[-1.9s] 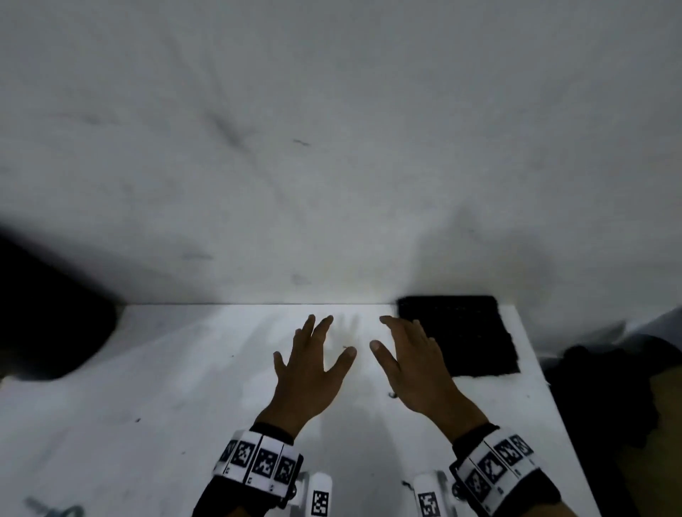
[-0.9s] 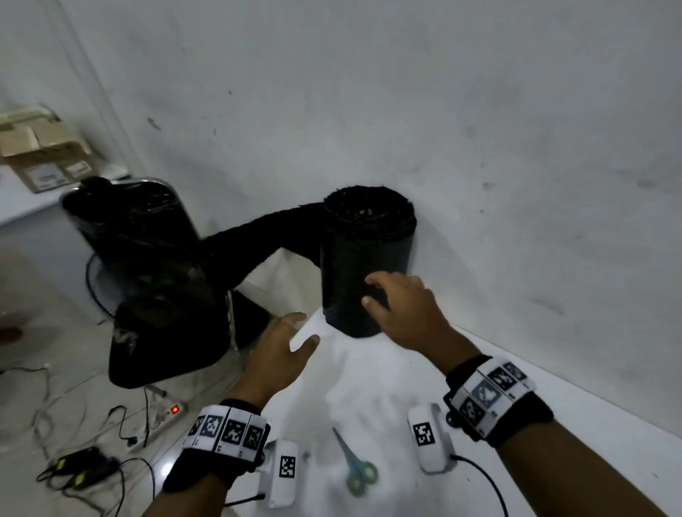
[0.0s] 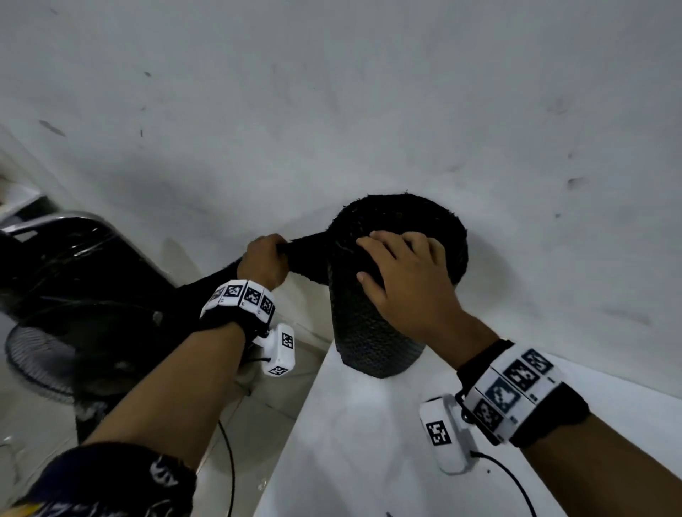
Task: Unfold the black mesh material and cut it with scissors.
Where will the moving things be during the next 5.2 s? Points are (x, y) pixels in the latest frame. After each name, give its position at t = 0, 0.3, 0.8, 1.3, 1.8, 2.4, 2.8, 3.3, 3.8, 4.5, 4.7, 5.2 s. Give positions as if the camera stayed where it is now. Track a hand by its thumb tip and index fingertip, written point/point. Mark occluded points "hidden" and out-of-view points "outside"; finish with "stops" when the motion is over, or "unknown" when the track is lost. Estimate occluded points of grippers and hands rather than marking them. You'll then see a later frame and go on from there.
roll of black mesh: (384, 286) (381, 286) (377, 290) (388, 275) (389, 282) (393, 292) (392, 287) (391, 284) (394, 281) (402, 315) (390, 296) (382, 296)
left hand: (284, 255)/(284, 245) (301, 270)/(299, 262) (325, 360)/(324, 316) (352, 420)/(325, 368) (290, 422)/(301, 416) (294, 499)/(290, 482) (213, 516)/outside outside/(213, 442) outside/(156, 493) outside outside outside
right hand: (362, 274)/(364, 245) (358, 286)/(362, 247) (420, 301)/(394, 263) (374, 359)/(366, 349) (362, 390)/(366, 393) (341, 460)/(329, 414) (404, 418)/(401, 416) (364, 418)/(372, 443) (382, 405)/(381, 410) (366, 471)/(369, 440) (309, 480)/(301, 457) (397, 487)/(392, 460)

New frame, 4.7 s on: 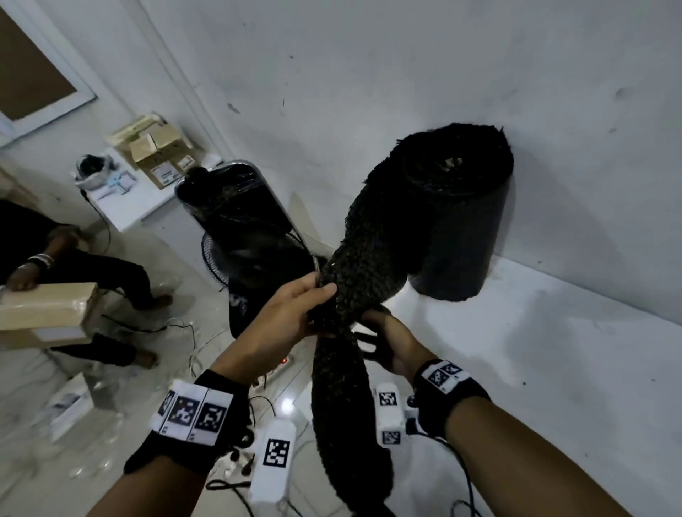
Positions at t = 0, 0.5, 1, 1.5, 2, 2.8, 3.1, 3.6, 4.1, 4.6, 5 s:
roll of black mesh: (445, 215) (440, 220) (445, 230) (450, 241) (452, 238) (427, 224) (428, 226) (436, 227) (443, 225) (440, 229) (440, 231)
blue-handled scissors: (446, 424) (446, 424) (446, 424) (446, 424) (446, 424) (446, 424) (446, 424) (446, 424) (443, 419) (448, 404) (458, 416)
left hand: (329, 284)/(345, 284) (286, 308)/(293, 314) (286, 359)/(289, 356) (287, 379)/(279, 376) (307, 351)/(306, 323) (326, 303)/(315, 269) (358, 312)/(358, 305) (377, 333)/(384, 306) (348, 358)/(364, 343) (351, 362)/(357, 348) (350, 358)/(351, 344)
right hand: (359, 315)/(358, 308) (418, 329)/(421, 321) (444, 394)/(447, 364) (458, 386)/(461, 367) (479, 331)/(479, 317) (434, 304)/(435, 316) (448, 316)/(452, 319) (414, 337)/(433, 351) (447, 439)/(451, 428) (449, 428)/(453, 416) (464, 446)/(455, 423)

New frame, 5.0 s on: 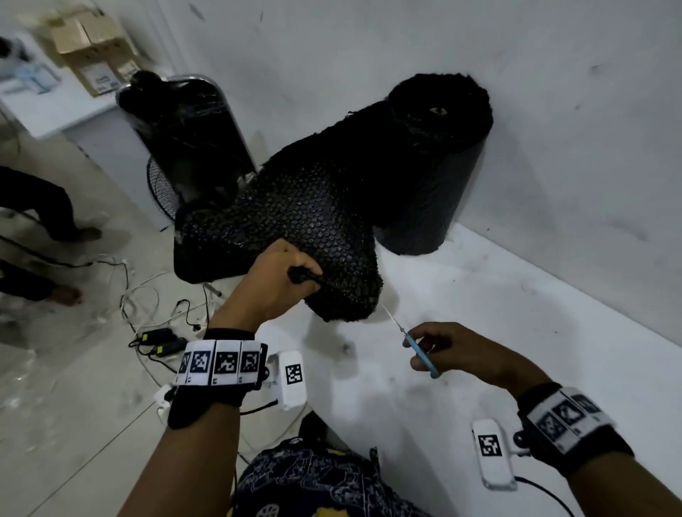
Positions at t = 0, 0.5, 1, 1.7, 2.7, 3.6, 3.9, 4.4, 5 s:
roll of black mesh: (421, 171) (422, 170) (423, 167) (429, 165) (437, 163) stops
blue-handled scissors: (410, 341) (398, 333) (396, 321) (384, 297) (387, 278) (388, 273) (386, 272) (396, 277) (384, 268)
left hand: (315, 287)/(319, 273) (315, 288)/(319, 275) (322, 289)/(325, 276) (336, 261)/(347, 244) (357, 250)/(363, 236) (354, 251)/(357, 236) (357, 257)/(361, 233) (352, 244)/(355, 231) (349, 251)/(358, 232)
right hand: (413, 366)/(405, 348) (406, 355)/(395, 343) (407, 338)/(391, 331) (391, 314)/(378, 308) (394, 299)/(381, 291) (404, 293)/(380, 284) (402, 290)/(378, 281) (410, 294)/(387, 287) (394, 285)/(379, 278)

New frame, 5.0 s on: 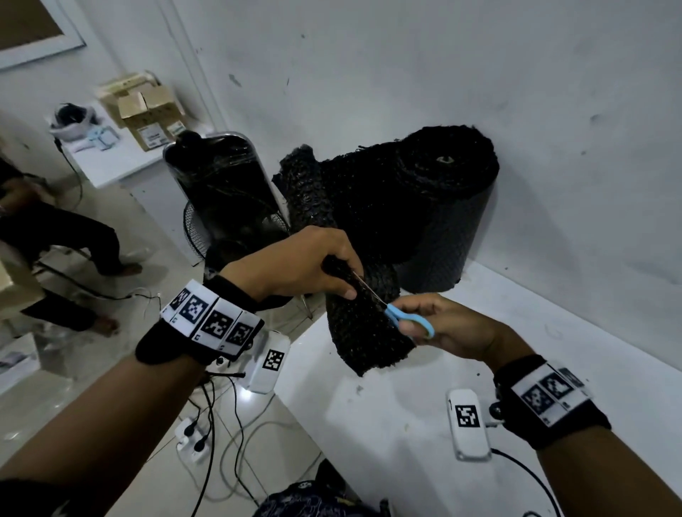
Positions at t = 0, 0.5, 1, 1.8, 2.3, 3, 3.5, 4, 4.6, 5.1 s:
blue-handled scissors: (392, 310) (390, 308) (399, 313) (390, 306) (389, 308) (394, 306) (389, 299) (399, 308) (403, 306) (397, 297)
left hand: (355, 295)/(363, 277) (365, 298)/(369, 275) (359, 287)/(360, 274) (362, 288)/(367, 275) (361, 293)/(370, 267) (358, 284)/(364, 271) (366, 287)/(370, 273) (352, 277)/(359, 259) (356, 281)/(361, 267) (364, 278)/(371, 262)
right hand: (397, 329)/(384, 322) (393, 329)/(383, 321) (406, 325)/(388, 323) (399, 324)/(381, 321) (395, 326)/(379, 321) (399, 325)/(381, 320) (392, 318)/(376, 313) (402, 324)/(386, 320) (410, 326)/(390, 319) (401, 318)/(385, 309)

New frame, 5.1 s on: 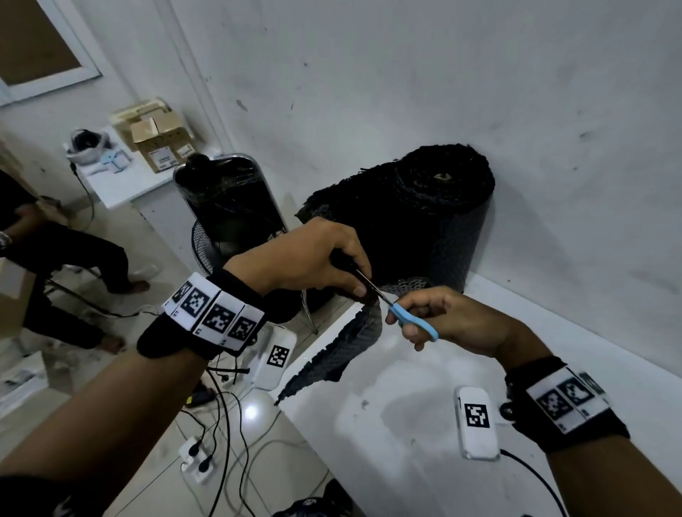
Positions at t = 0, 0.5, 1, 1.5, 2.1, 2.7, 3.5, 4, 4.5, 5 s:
blue-handled scissors: (396, 309) (394, 309) (397, 315) (392, 311) (397, 310) (394, 304) (399, 302) (396, 299) (401, 291) (440, 298)
left hand: (364, 291)/(371, 275) (363, 291)/(367, 278) (359, 287)/(364, 274) (362, 293)/(367, 279) (357, 286)/(365, 266) (368, 290)/(373, 276) (367, 288)/(375, 262) (371, 290)/(376, 225) (375, 274)/(367, 222) (384, 316)/(382, 293)
right hand: (401, 330)/(386, 321) (400, 328)/(384, 325) (401, 336)/(387, 330) (397, 328)/(381, 327) (401, 330)/(388, 326) (400, 320)/(383, 318) (402, 318)/(384, 315) (399, 315)/(383, 316) (408, 305)/(386, 305) (441, 314)/(422, 311)

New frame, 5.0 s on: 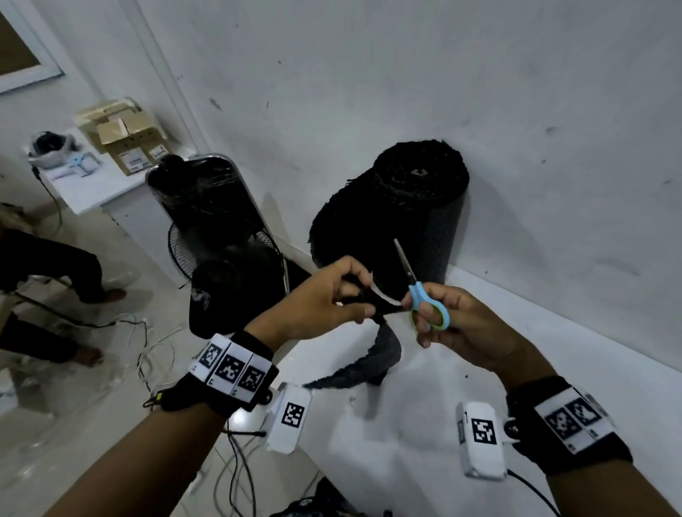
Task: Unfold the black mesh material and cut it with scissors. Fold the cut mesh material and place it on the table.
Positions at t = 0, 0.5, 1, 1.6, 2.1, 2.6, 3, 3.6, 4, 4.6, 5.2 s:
blue-handled scissors: (419, 291) (427, 374) (428, 379) (431, 384) stops
cut piece of black mesh: hidden (358, 396) (360, 388) (395, 395) (504, 433) (571, 447) (537, 428) (510, 426) (586, 445) outside outside
left hand: (366, 311)/(363, 289) (356, 381)/(363, 375) (354, 376)/(366, 365) (411, 387)/(416, 378) (456, 350)/(459, 339) (524, 406)/(517, 398) (484, 356)/(456, 363) (449, 387)/(470, 356) (526, 362)/(524, 367) outside outside
right hand: (420, 306)/(402, 305) (420, 389)/(440, 386) (429, 388)/(437, 380) (394, 434)/(395, 382) (557, 431)/(544, 419) (649, 449)/(633, 436) (599, 464)/(601, 435) (592, 477)/(612, 455) outside outside outside

